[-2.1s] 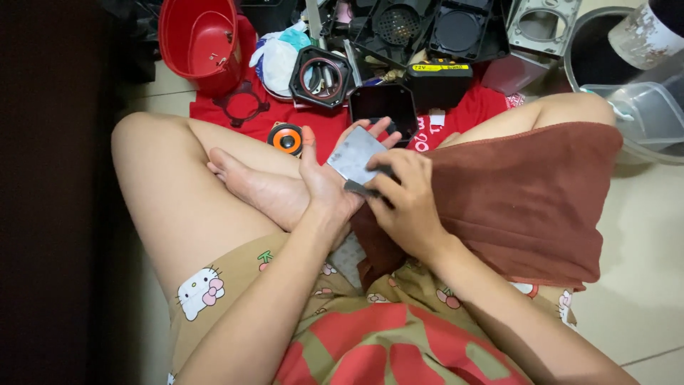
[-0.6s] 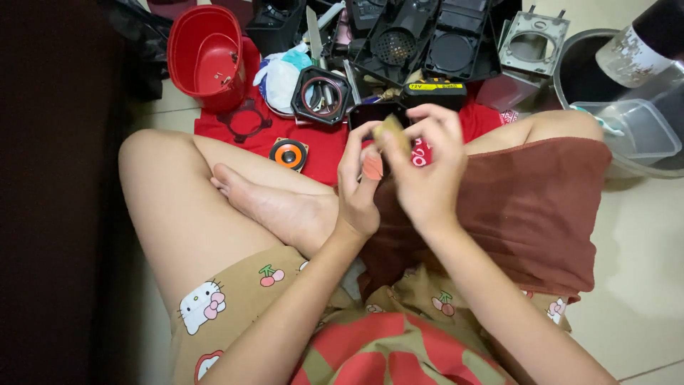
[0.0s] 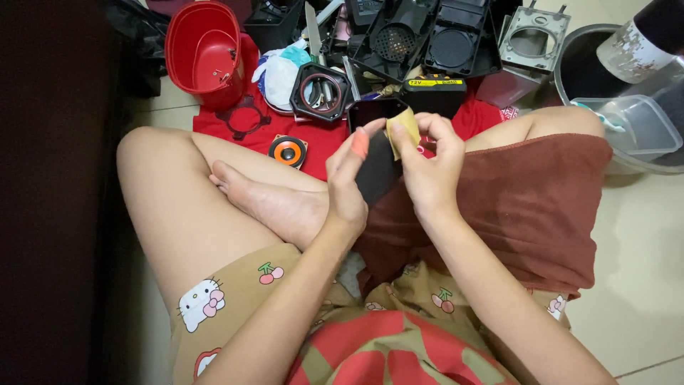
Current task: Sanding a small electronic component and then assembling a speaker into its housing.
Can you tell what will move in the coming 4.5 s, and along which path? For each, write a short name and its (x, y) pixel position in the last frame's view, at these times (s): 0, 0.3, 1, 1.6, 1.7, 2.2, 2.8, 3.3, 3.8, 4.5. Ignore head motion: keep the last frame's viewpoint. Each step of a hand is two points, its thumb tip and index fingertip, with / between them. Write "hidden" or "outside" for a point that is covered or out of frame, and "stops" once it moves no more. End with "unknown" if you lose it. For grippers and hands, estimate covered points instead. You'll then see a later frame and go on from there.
gray square plate: (377, 169) (370, 169) (354, 167) (334, 170) (330, 175) (341, 174) (365, 171) (365, 170) (354, 183) (365, 185)
small yellow sandpaper piece: (404, 129) (394, 137) (389, 147) (335, 187) (355, 165) (412, 140) (370, 164) (375, 212) (361, 189) (358, 169)
left hand: (360, 133)/(382, 121) (345, 137)/(364, 119) (317, 129)/(352, 120) (288, 151)/(322, 147) (292, 151)/(327, 145) (281, 141)/(334, 142) (294, 122)/(367, 137) (304, 127)/(368, 142) (290, 140)/(373, 145) (334, 144)/(370, 159)
right hand: (392, 126)/(402, 134) (388, 137)/(399, 137) (377, 147)/(387, 154) (334, 191)/(345, 190) (355, 168)/(364, 168) (406, 140)/(416, 144) (371, 165)/(381, 155) (379, 214)/(380, 201) (365, 189)/(370, 176) (361, 175)/(372, 166)

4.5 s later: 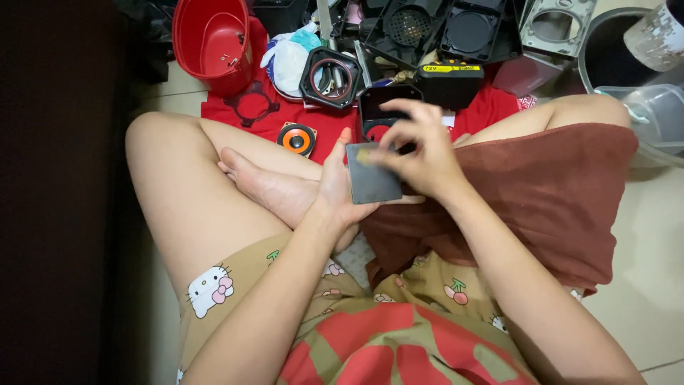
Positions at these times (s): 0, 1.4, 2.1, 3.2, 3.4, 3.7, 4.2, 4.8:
gray square plate: (373, 173) (376, 173) (364, 168) (355, 161) (355, 157) (361, 161) (360, 163) (361, 168)
small yellow sandpaper piece: (367, 156) (381, 130) (376, 149) (383, 156) (349, 190) (357, 172) (355, 173) (368, 153)
left hand: (342, 130)/(379, 146) (331, 131)/(390, 139) (320, 121)/(383, 123) (306, 133)/(366, 112) (308, 129)/(369, 111) (322, 120)/(384, 120) (325, 123)/(386, 122) (329, 117)/(386, 119)
right hand: (369, 163)/(382, 153) (378, 136)/(394, 143) (377, 131)/(396, 149) (387, 137)/(398, 155) (347, 170)/(363, 186) (354, 157)/(372, 173) (354, 158)/(371, 175) (366, 138)/(383, 158)

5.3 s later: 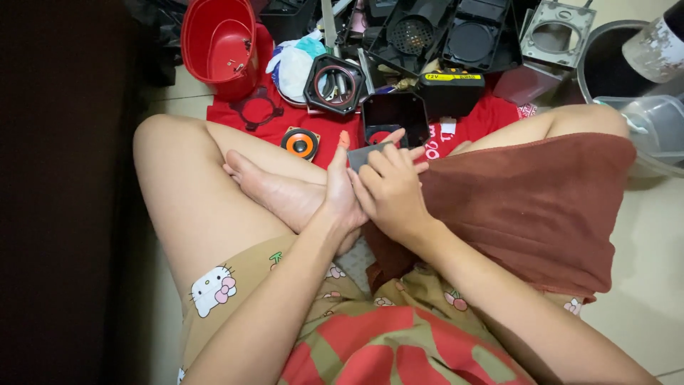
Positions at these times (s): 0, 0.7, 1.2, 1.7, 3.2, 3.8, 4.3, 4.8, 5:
gray square plate: (363, 159) (370, 206) (372, 188) (391, 190) (381, 179) stops
small yellow sandpaper piece: hidden hidden (370, 169) (407, 147) (418, 130) (390, 165) (386, 159) (388, 198) (401, 188)
left hand: (345, 136)/(380, 148) (350, 148)/(356, 136) (348, 138)/(390, 155) (379, 139)/(419, 177) (340, 119)/(414, 145) (331, 128)/(393, 144) (336, 129)/(395, 146) (337, 130)/(395, 149) (333, 125)/(406, 148)
right hand: (344, 170)/(366, 184) (352, 151)/(374, 172) (371, 152)/(386, 176) (401, 132)/(413, 159) (412, 132)/(417, 132) (397, 162)/(397, 156) (388, 155)/(393, 153) (390, 193)/(393, 188) (404, 184)/(409, 173)

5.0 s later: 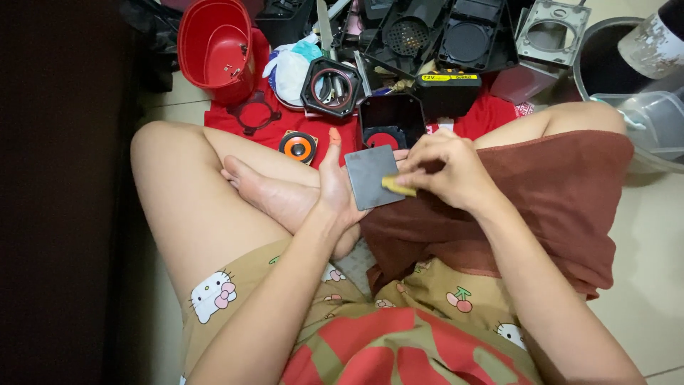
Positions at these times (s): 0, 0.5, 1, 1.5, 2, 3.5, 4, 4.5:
gray square plate: (374, 178) (383, 184) (383, 186) (376, 192) (362, 183) (355, 158) (355, 149) (350, 161)
small yellow sandpaper piece: (398, 187) (388, 167) (385, 157) (366, 158) (362, 170) (350, 197) (350, 186) (358, 162)
left hand: (327, 126)/(401, 147) (347, 126)/(409, 151) (341, 125)/(410, 146) (335, 136)/(392, 147) (323, 140)/(378, 149) (327, 127)/(373, 127) (306, 110)/(383, 110) (314, 126)/(375, 118)
right hand: (400, 183)/(404, 172) (389, 167)/(396, 160) (384, 156)/(395, 151) (367, 154)/(364, 145) (366, 165)/(361, 161) (347, 184)/(353, 188) (352, 176)/(366, 182) (352, 154)/(372, 165)

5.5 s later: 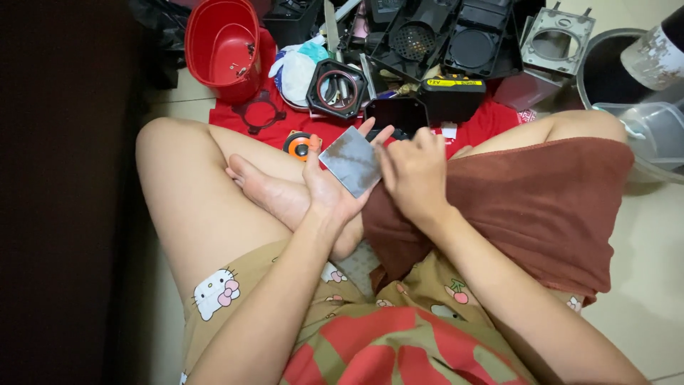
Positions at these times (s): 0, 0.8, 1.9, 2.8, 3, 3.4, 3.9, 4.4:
gray square plate: (352, 161) (354, 157) (358, 151) (369, 166) (367, 163) (367, 167) (369, 168) (361, 167)
small yellow sandpaper piece: hidden (354, 177) (346, 181) (381, 152) (364, 175) (374, 156) (376, 146) (374, 135)
left hand: (315, 134)/(368, 118) (320, 127)/(380, 118) (327, 124)/(388, 120) (342, 128)/(388, 135) (347, 118)/(397, 125) (341, 126)/(388, 132) (339, 125)/(388, 132) (328, 129)/(374, 131)
right hand: (376, 148)/(393, 159) (351, 165)/(371, 178) (348, 173)/(366, 185) (377, 143)/(389, 147) (365, 161)/(377, 168) (368, 149)/(378, 158) (381, 141)/(383, 129) (366, 147)/(367, 136)

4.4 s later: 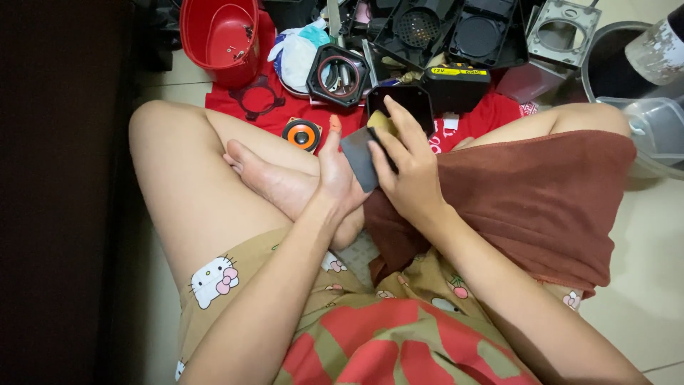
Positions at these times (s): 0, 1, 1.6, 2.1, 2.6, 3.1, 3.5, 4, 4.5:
gray square plate: (362, 159) (288, 140) hidden hidden hidden (540, 138) (420, 165) (436, 172) (453, 180)
small yellow sandpaper piece: (381, 126) hidden (334, 125) stops
brown cloth: (515, 211) (515, 211) (560, 197) (548, 206) (549, 207) (557, 200) (549, 201) (543, 206) (528, 183)
left hand: (330, 120)/(377, 123) (227, 120)/(294, 90) (383, 99)/(423, 100) (518, 125)/(493, 132) (445, 112)/(441, 105) (519, 151)/(516, 162) (398, 100)/(438, 124) (393, 134)/(432, 134) (440, 120)/(480, 166)
right hand: (371, 139)/(372, 127) (368, 193)/(364, 177) (427, 162)/(416, 110) (500, 87)/(477, 123) (506, 102)/(469, 111) (636, 88)/(590, 96) (531, 153)/(490, 182) (456, 133)/(446, 128) (589, 102)/(592, 93)

